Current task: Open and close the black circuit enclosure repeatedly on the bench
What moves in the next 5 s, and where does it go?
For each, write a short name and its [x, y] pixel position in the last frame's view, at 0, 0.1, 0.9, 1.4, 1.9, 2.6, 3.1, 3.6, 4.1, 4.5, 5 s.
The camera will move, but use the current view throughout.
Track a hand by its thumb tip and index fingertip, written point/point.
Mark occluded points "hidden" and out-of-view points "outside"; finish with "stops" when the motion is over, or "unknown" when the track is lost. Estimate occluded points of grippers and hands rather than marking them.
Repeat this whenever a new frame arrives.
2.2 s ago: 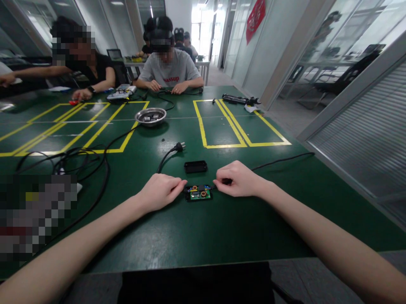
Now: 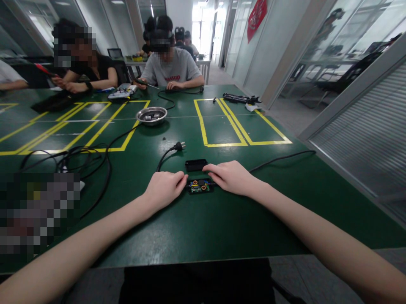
black enclosure base half: [200, 190] [200, 190] [200, 184] [200, 183] [199, 183] [199, 184] [198, 184] [200, 181] [201, 183] [199, 182] [196, 183]
black enclosure lid half: [196, 165] [196, 165] [196, 165] [198, 165] [197, 167] [197, 169] [198, 177] [200, 175] [201, 178] [199, 177] [196, 178]
left hand: [186, 176]/[178, 186] [186, 176]/[179, 185] [187, 170]/[181, 177] [188, 170]/[189, 164] [192, 187]/[188, 165] [191, 187]/[192, 163] [192, 188]/[191, 177] [192, 184]/[192, 174] [196, 185]/[195, 175] [197, 185]/[196, 173] [197, 186]/[190, 179]
right hand: [209, 175]/[203, 170] [209, 172]/[204, 168] [209, 166]/[205, 162] [208, 165]/[202, 156] [208, 166]/[204, 160] [207, 169]/[202, 165] [207, 185]/[211, 181] [204, 184]/[195, 173] [199, 187]/[198, 176] [201, 183]/[199, 175] [203, 183]/[191, 169]

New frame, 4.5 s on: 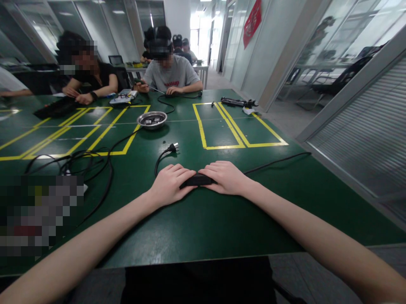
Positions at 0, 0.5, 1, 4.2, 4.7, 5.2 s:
black enclosure base half: [199, 183] [196, 184] [200, 183] [270, 148] [269, 148] [263, 145]
black enclosure lid half: [199, 178] [196, 179] [200, 178] [275, 138] hidden hidden
left hand: [197, 186]/[196, 175] [197, 188]/[190, 180] [197, 188]/[194, 180] stops
right hand: [201, 184]/[199, 177] [202, 185]/[191, 171] [202, 187]/[201, 181] [282, 140]/[280, 141] [268, 138]/[278, 135] [264, 144]/[268, 140]

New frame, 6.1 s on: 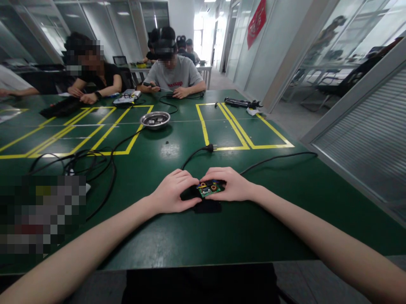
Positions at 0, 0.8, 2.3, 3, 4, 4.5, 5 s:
green circuit board with black power cord: [209, 188] [201, 185] [200, 179] [201, 180] [200, 173] stops
black enclosure base half: [207, 207] [205, 206] [201, 193] [201, 194] [201, 188] stops
black enclosure lid half: [190, 193] [197, 168] [196, 165] [198, 161] stops
left hand: [201, 200]/[200, 187] [195, 189]/[195, 177] [189, 178]/[196, 174] [191, 180]/[196, 170] [190, 174]/[196, 167] [190, 174]/[196, 167] [190, 174]/[191, 173]
right hand: [205, 199]/[200, 188] [205, 201]/[199, 174] [201, 188]/[198, 168] [203, 188]/[200, 172] [200, 184]/[199, 169] [198, 185]/[204, 170] [208, 181]/[213, 169]

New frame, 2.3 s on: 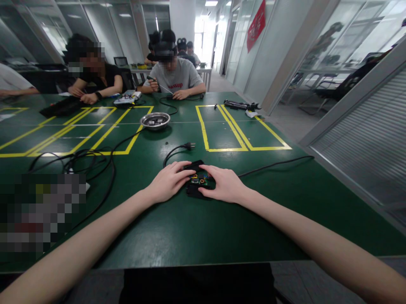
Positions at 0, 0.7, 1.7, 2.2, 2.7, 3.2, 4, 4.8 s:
green circuit board with black power cord: [199, 180] [200, 180] [199, 174] [199, 174] [199, 176] [197, 174] [197, 172] [199, 181]
left hand: [187, 178]/[195, 174] [190, 180]/[194, 170] [189, 174]/[195, 167] [189, 174]/[195, 168] [189, 175]/[190, 174] [188, 173]/[189, 172] [183, 167]/[180, 175] [181, 169]/[169, 185]
right hand: [200, 189]/[197, 169] [201, 188]/[199, 173] [198, 184]/[198, 170] [197, 186]/[202, 170] [207, 181]/[212, 170] [199, 182]/[209, 172] [214, 164]/[219, 172] [217, 170]/[227, 179]

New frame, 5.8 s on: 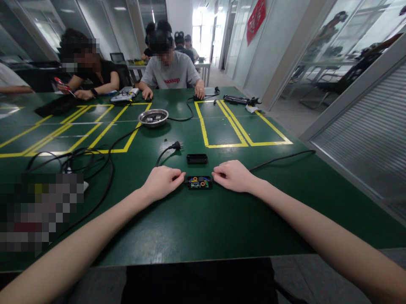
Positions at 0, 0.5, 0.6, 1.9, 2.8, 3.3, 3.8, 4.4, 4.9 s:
black enclosure lid half: [197, 158] [197, 158] [197, 158] [200, 163] [201, 165] [200, 166] [199, 170] [201, 173] [200, 174]
left hand: [184, 174]/[173, 187] [186, 172]/[178, 181] [186, 170]/[179, 180] [194, 181]/[194, 168] [194, 182]/[190, 170] [193, 182]/[189, 170] [192, 183]/[191, 164] [195, 181]/[194, 173] [197, 181]/[196, 170]
right hand: [212, 175]/[223, 182] [208, 171]/[218, 180] [209, 170]/[218, 179] [208, 167]/[206, 160] [208, 166]/[210, 161] [207, 169]/[210, 164] [208, 174]/[210, 169] [208, 187]/[207, 175] [201, 181]/[197, 172]

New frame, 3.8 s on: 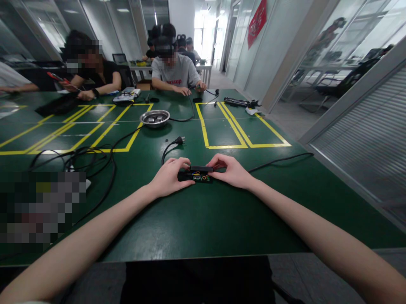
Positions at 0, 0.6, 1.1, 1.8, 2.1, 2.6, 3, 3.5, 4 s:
left hand: [192, 183]/[191, 164] [195, 181]/[194, 173] [197, 180]/[196, 170] [198, 181]/[199, 170] [197, 181]/[198, 171] [197, 179]/[197, 170] [199, 176]/[199, 175] [199, 180]/[197, 171] [199, 181]/[193, 175]
right hand: [207, 174]/[210, 170] [207, 187]/[206, 175] [201, 181]/[197, 172] [201, 183]/[202, 174] [202, 182]/[200, 174] [205, 179]/[200, 171] [209, 174]/[198, 170] [207, 182]/[198, 169] [202, 183]/[192, 173]

